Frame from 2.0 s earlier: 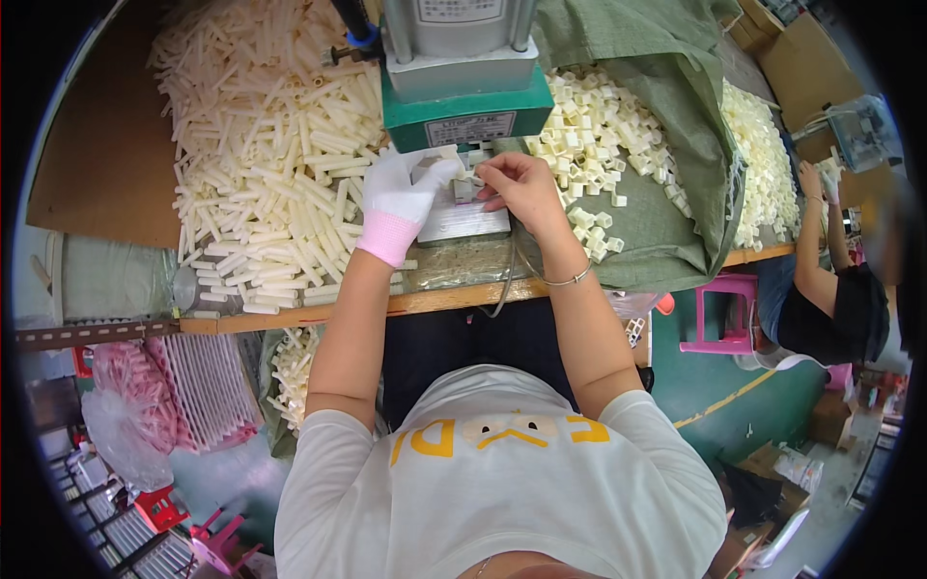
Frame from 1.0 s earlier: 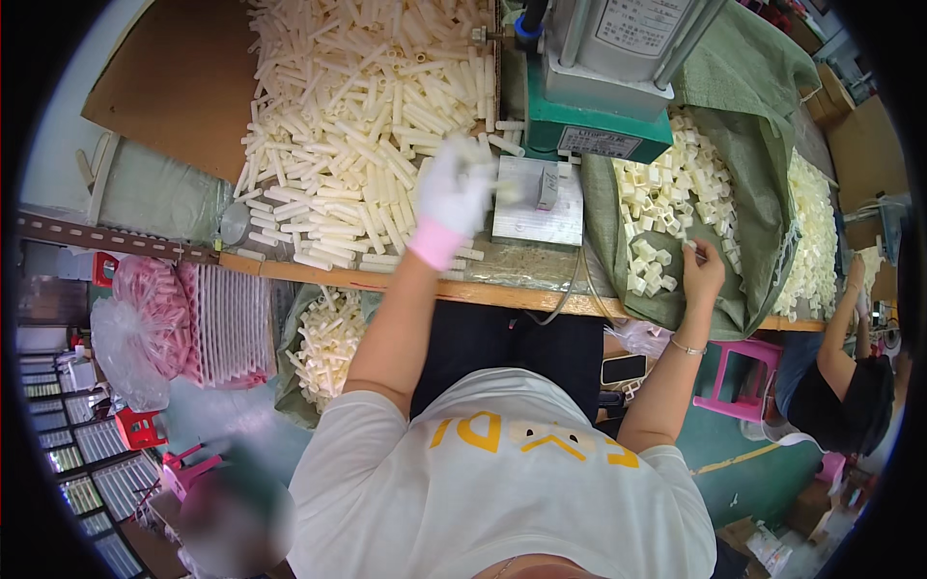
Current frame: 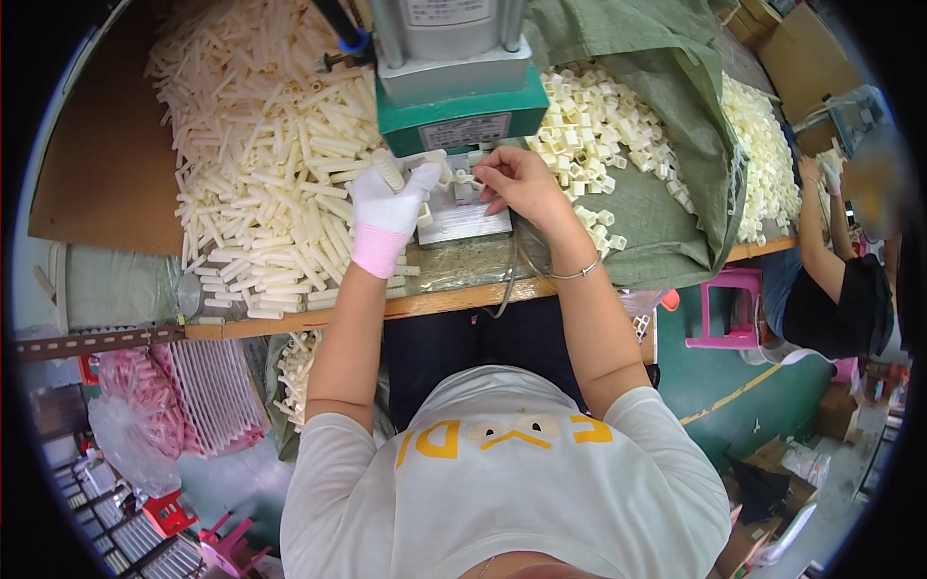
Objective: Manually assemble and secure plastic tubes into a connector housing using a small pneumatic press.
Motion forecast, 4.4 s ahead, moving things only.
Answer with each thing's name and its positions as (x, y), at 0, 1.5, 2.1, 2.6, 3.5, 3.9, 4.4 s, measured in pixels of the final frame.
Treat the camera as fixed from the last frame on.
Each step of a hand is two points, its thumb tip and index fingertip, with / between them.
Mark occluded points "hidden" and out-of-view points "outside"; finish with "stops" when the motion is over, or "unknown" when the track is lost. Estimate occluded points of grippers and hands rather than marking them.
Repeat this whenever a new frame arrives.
cream plastic connector: hidden (569, 168) (466, 178) (474, 177) (463, 175) (454, 191) hidden
handful of cream plastic tubes: (408, 166) (291, 184) (355, 170) (434, 163) (439, 173) (415, 169) hidden
left hand: (433, 169)/(429, 160) (318, 193)/(317, 185) (366, 185)/(366, 163) (458, 169)/(451, 160) (460, 173)/(453, 163) (448, 173)/(440, 160) (316, 197)/(320, 194)
right hand: (477, 172)/(478, 176) (582, 179)/(582, 163) (487, 190)/(489, 173) (483, 190)/(483, 176) (600, 191)/(610, 176) stops

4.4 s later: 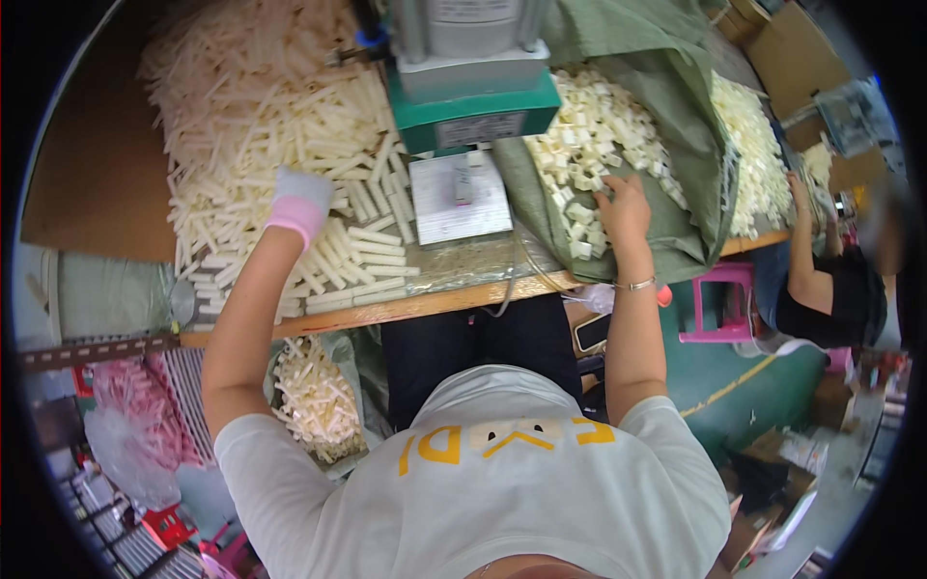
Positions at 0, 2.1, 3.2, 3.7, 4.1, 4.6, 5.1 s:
cream plastic connector: hidden hidden (508, 163) (466, 180) (468, 178) (475, 172) hidden
handful of cream plastic tubes: hidden hidden hidden (360, 168) (440, 159) (451, 165) (338, 170)
left hand: (314, 198)/(317, 195) (463, 176)/(448, 166) (289, 248)/(290, 241) (356, 178)/(352, 171) (457, 167)/(447, 160) (464, 173)/(446, 161) (348, 163)/(341, 161)
right hand: (599, 194)/(608, 181) (540, 180)/(547, 161) (527, 182)/(533, 161) (488, 191)/(489, 172) (485, 190)/(483, 174) (569, 173)/(573, 164) (592, 196)/(600, 180)

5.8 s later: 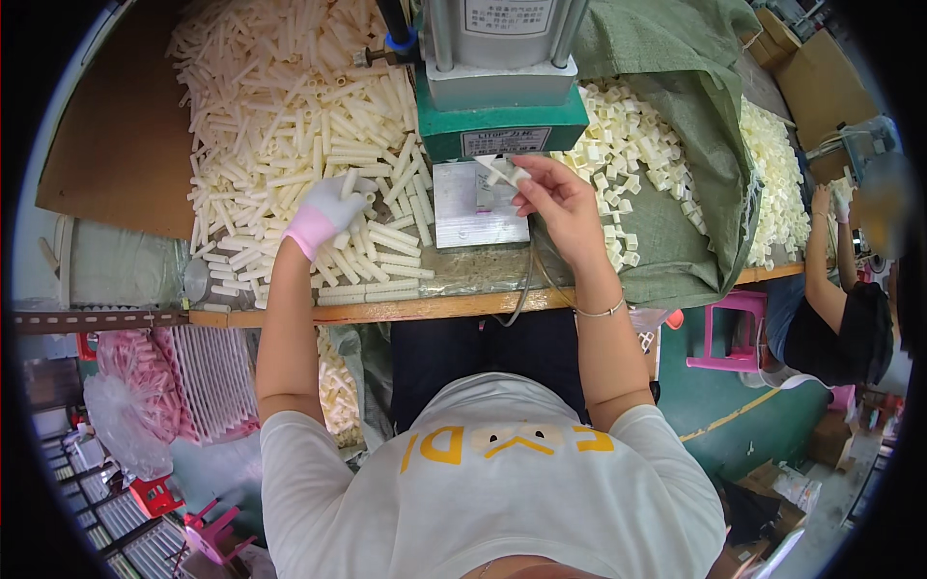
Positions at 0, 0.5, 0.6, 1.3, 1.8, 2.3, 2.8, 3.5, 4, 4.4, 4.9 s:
cream plastic connector: (503, 171) (482, 183) (485, 180) (488, 180) (486, 174) hidden hidden hidden hidden hidden hidden
cream plastic connector: hidden hidden hidden hidden hidden (643, 192) (509, 171) (487, 183) (491, 184) (496, 181) hidden
handful of cream plastic tubes: (352, 184) (413, 170) (434, 170) (451, 170) (453, 178) (297, 157) (406, 129) (443, 170) (453, 168) (459, 176) (314, 145)
left hand: (363, 195)/(370, 186) (450, 168)/(444, 153) (463, 165)/(460, 156) (478, 175)/(465, 168) (480, 184)/(466, 168) (324, 154)/(323, 144) (407, 137)/(400, 135) (475, 172)/(469, 161) (480, 177)/(472, 162) (482, 179)/(468, 169) (352, 141)/(347, 137)
right hand: (524, 182)/(517, 163) (513, 164)/(495, 172) (508, 171)/(495, 175) (493, 192)/(494, 175) (626, 176)/(640, 174) (658, 194)/(657, 185) (531, 180)/(531, 157) (506, 197)/(503, 177) (505, 198)/(502, 179) (603, 190)/(609, 169) (638, 212)/(636, 197)

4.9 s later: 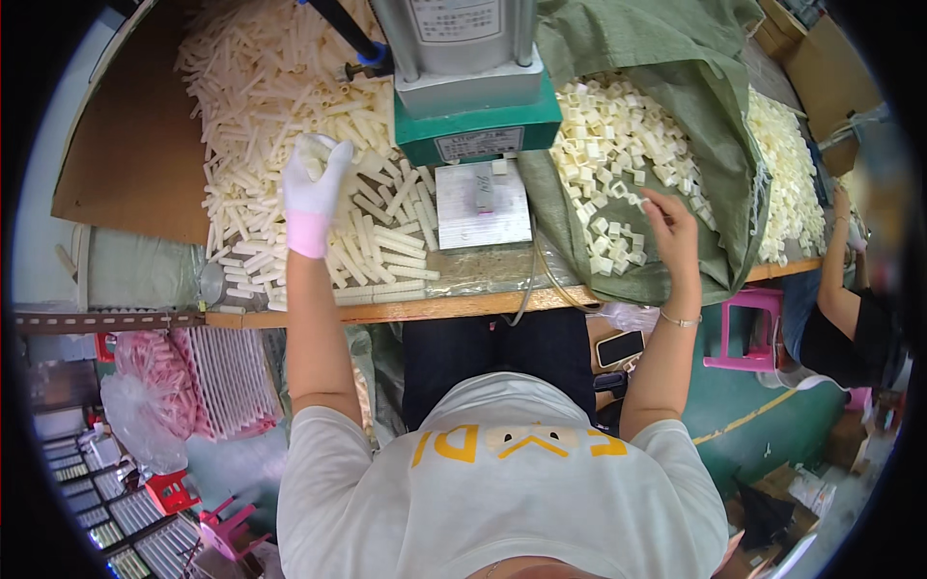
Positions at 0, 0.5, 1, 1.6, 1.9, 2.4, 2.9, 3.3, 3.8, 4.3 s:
cream plastic connector: (630, 195) (488, 187) (486, 186) (488, 184) (424, 253) hidden hidden hidden hidden hidden
cream plastic connector: hidden hidden hidden hidden hidden (596, 169) (512, 180) (485, 174) stops
handful of cream plastic tubes: (316, 153) (381, 161) (449, 174) (454, 184) (373, 232) hidden hidden hidden hidden hidden
handful of cream plastic tubes: hidden hidden hidden hidden hidden hidden hidden (393, 160) (471, 164) (466, 169)
left hand: (352, 148)/(348, 145) (394, 190)/(405, 197) (476, 176)/(462, 162) (483, 183)/(466, 169) (397, 234)/(391, 236) (306, 334)/(297, 324) (401, 180)/(406, 183) (399, 169)/(395, 155) (482, 174)/(473, 160) (487, 177)/(468, 176)
right hand: (643, 208)/(641, 193) (511, 182)/(511, 186) (496, 182)/(500, 189) (610, 182)/(616, 195) (601, 196)/(613, 204) (599, 177)/(608, 175) (532, 173)/(527, 180) (502, 184)/(507, 172) (504, 194)/(502, 172) (636, 233)/(646, 227)

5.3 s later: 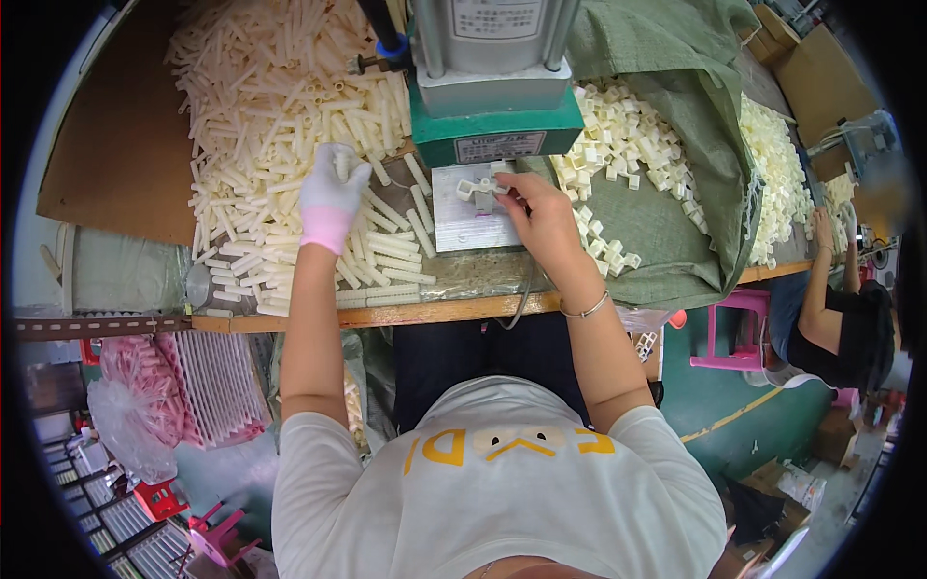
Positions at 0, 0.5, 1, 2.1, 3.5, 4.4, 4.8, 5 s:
cream plastic connector: hidden hidden hidden (619, 238) (491, 190) (408, 332) hidden hidden
cream plastic connector: hidden hidden hidden hidden hidden (622, 227) (589, 191) (547, 181)
handful of cream plastic tubes: (343, 164) (429, 173) (450, 173) (319, 179) (452, 173) (365, 301) hidden hidden
left hand: (370, 163)/(356, 154) (475, 171)/(470, 166) (480, 176)/(470, 165) (345, 168)/(351, 174) (477, 178)/(469, 166) (394, 309)/(382, 308) (302, 262)/(298, 247) (336, 169)/(346, 155)
right hand: (507, 198)/(507, 181) (505, 200)/(500, 181) (501, 199)/(497, 182) (624, 240)/(629, 237) (495, 198)/(498, 188) (625, 244)/(634, 237) (602, 202)/(602, 184) (567, 196)/(568, 175)

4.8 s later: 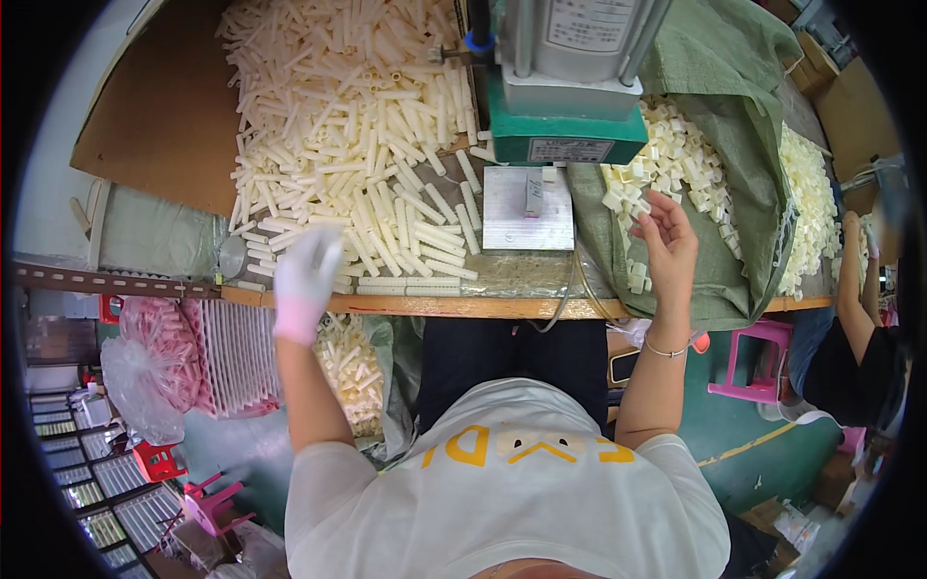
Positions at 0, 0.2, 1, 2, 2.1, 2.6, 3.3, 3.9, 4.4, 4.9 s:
cream plastic connector: (629, 203) (589, 189) (534, 189) hidden hidden hidden hidden hidden hidden hidden
cream plastic connector: hidden hidden hidden (662, 269) (666, 261) (578, 198) (526, 191) (532, 192) (540, 185) hidden
handful of cream plastic tubes: hidden hidden (511, 169) (476, 167) (440, 165) (362, 105) (416, 121) (503, 178) (508, 179) (354, 171)
left hand: (339, 248)/(336, 233) (380, 160)/(391, 146) (532, 182)/(518, 167) (483, 179)/(479, 170) (446, 174)/(447, 166) (374, 113)/(362, 115) (440, 131)/(429, 122) (528, 188)/(518, 171) (536, 184)/(519, 175) (374, 166)/(369, 158)
right hand: (640, 214)/(641, 197) (607, 206)/(610, 185) (548, 208)/(546, 188) (673, 284)/(673, 266) (678, 279)/(678, 262) (606, 206)/(600, 196) (549, 187)/(546, 188) (542, 191)/(542, 195) (699, 203)/(696, 207) (672, 223)/(683, 212)

